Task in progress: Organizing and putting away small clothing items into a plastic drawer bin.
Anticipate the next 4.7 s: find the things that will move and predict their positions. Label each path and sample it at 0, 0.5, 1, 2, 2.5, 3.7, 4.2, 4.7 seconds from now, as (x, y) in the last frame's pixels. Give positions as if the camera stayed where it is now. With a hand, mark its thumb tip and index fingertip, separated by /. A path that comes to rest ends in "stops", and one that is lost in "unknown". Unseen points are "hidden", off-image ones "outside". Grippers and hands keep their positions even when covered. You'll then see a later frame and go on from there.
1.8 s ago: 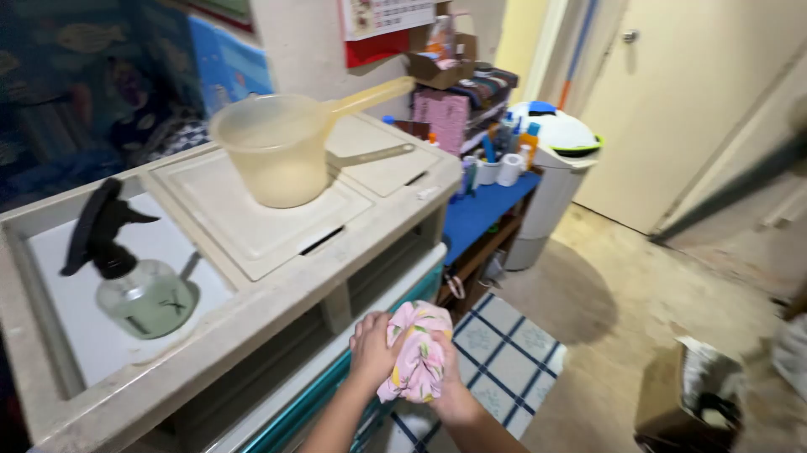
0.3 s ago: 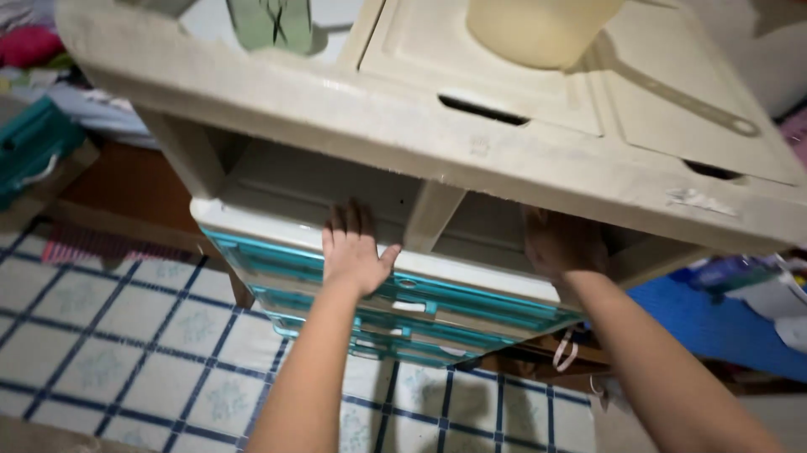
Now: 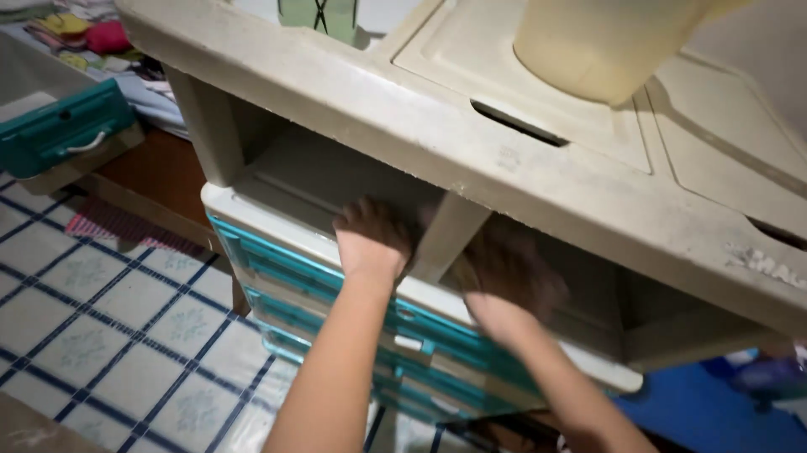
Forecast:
pink patterned cleaning cloth: (530, 277) hidden hidden (398, 188) (383, 153) (324, 104) (348, 186) (357, 205)
left hand: (395, 235)/(380, 219) (381, 191)/(357, 172) (363, 187)/(364, 177) (400, 233)/(393, 225) (335, 213)/(325, 207) (268, 138)/(247, 118) (332, 220)/(296, 188) (326, 293)/(281, 258)
right hand: (460, 267)/(467, 235) (476, 232)/(479, 214) (465, 183)/(461, 175) (503, 176)/(489, 171) (325, 138)/(326, 166) (278, 151)/(274, 139) (348, 220)/(329, 204) (349, 241)/(338, 208)

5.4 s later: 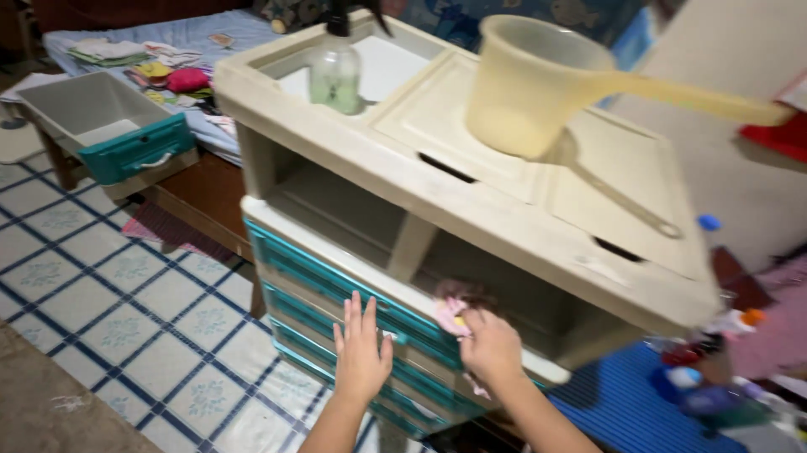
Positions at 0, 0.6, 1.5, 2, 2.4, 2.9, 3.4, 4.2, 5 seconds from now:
pink patterned cleaning cloth: (459, 308) (453, 337) (598, 217) (608, 166) (534, 117) (442, 142) (410, 72) (337, 117) (522, 172)
translucent yellow water dipper: (536, 88) (536, 88) (536, 88) (528, 67) outside (519, 56) (501, 59) stops
spray bottle with black trigger: (335, 69) (335, 69) (335, 69) (335, 69) (335, 69) (335, 69) (350, 52) outside (343, 52)
left hand: (386, 335)/(369, 297) (430, 363)/(402, 321) (471, 184)/(485, 150) (526, 77)/(511, 53) outside (509, 60)/(498, 32) (365, 34)/outside outside (399, 77)/(344, 19)
right hand: (465, 339)/(459, 316) (454, 332)/(447, 307) (600, 230)/(609, 226) (606, 163)/(617, 167) (528, 87)/(518, 82) (443, 151)/(443, 147) (396, 81)/(413, 68) (311, 89)/(296, 82) (515, 162)/(533, 158)

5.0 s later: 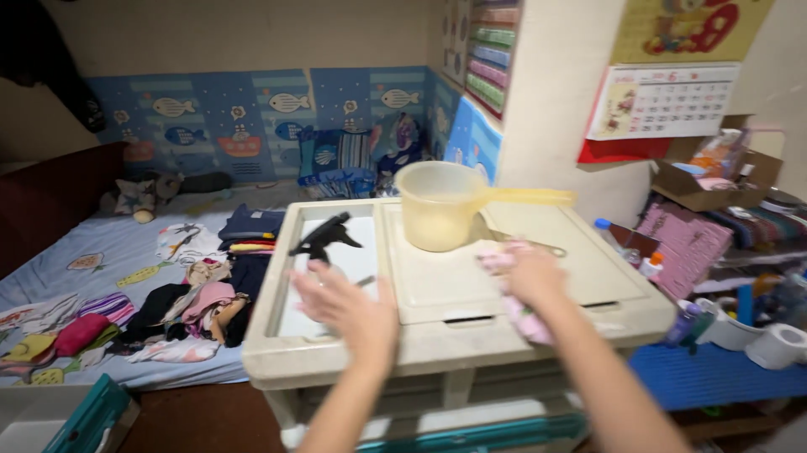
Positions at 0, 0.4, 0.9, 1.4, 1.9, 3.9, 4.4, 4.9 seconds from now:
pink patterned cleaning cloth: (508, 277) (614, 299) (557, 310) (224, 374) outside (354, 283) (307, 305) (210, 332)
left hand: (391, 277)/(320, 261) (507, 312)/(477, 285) (398, 348)/(366, 343) (222, 415)/(203, 398) outside (11, 409)/(32, 411) (217, 345)/(231, 350) (134, 333)/(150, 323)
right hand: (500, 273)/(506, 260) (611, 298)/(614, 280) (558, 323)/(566, 306) (245, 407)/(239, 367) outside/(160, 442) (339, 260)/(366, 253) (328, 310)/(342, 306) (126, 315)/(157, 262)

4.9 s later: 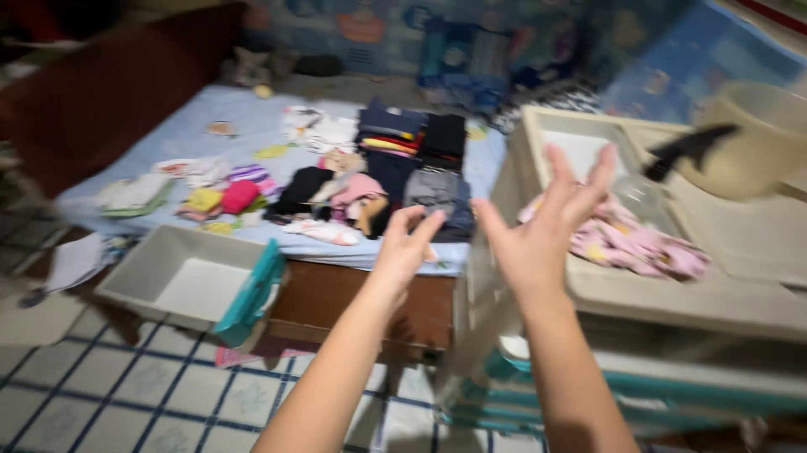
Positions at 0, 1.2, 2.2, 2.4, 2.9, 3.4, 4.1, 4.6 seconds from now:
plastic drawer with teal front and sticker: hidden outside outside outside outside (203, 224) (492, 219) (652, 363)
left hand: (438, 218)/(428, 210) outside outside outside outside (135, 235)/(119, 245) (387, 215)/(371, 220) (505, 303)/(484, 303)
right hand: (481, 201)/(557, 151) outside outside outside outside (313, 216)/(332, 161) (577, 335)/(607, 302) outside

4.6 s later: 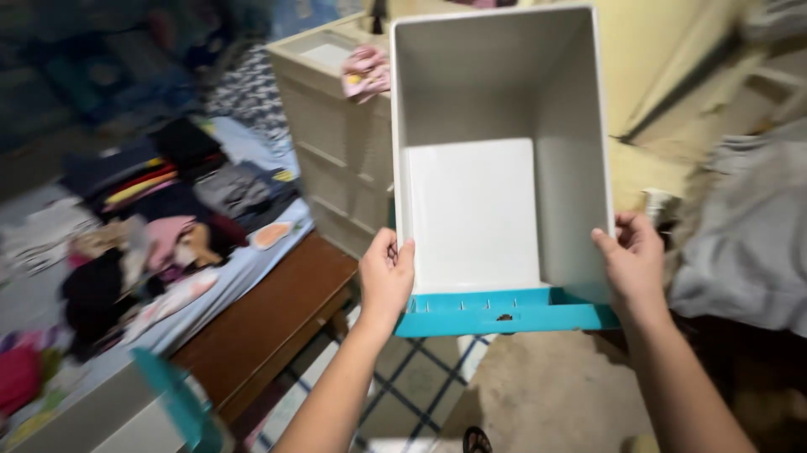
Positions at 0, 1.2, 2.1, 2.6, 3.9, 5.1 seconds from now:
plastic drawer with teal front and sticker: (498, 189) (517, 193) (526, 199) (587, 227) (700, 369) outside
left hand: (411, 240)/(400, 255) (506, 218)/(498, 229) (485, 220)/(480, 231) (523, 212)/(508, 223) (629, 272)/(605, 274) outside
right hand: (596, 231)/(606, 218) (584, 196)/(581, 187) (609, 207)/(610, 198) (663, 270)/(668, 266) outside outside

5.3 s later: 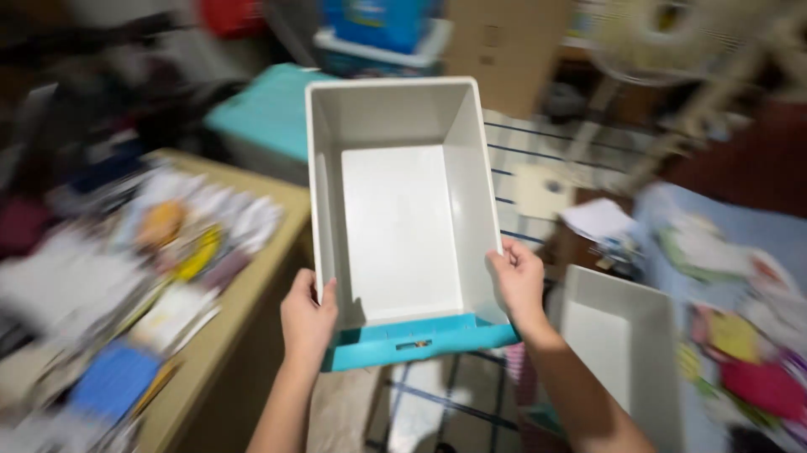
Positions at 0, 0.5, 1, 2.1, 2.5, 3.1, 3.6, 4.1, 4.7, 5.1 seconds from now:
plastic drawer with teal front and sticker: (403, 226) (562, 282) (601, 325) (642, 354) stops
folded white and green cloths: (702, 252) (702, 252) (702, 252) (702, 252) (702, 252) (702, 252) (702, 252) (654, 237) (681, 212) (692, 236)
left hand: (332, 280)/(320, 290) (511, 249)/(500, 249) (544, 259)/(551, 248) (630, 227)/(634, 204) (646, 208)/(649, 194) (625, 154)/(626, 155) (647, 170)/(648, 169) (635, 177)/(634, 179) (678, 165)/(667, 177) (741, 180)/(758, 195)
right hand: (491, 253)/(490, 245) (636, 318)/(644, 317) (649, 355)/(656, 357) (718, 287)/(770, 280) (727, 230)/(753, 222) (683, 161)/(692, 165) (655, 194)/(664, 206) (655, 221)/(661, 239) (712, 187)/(712, 194) (751, 194)/(771, 219)

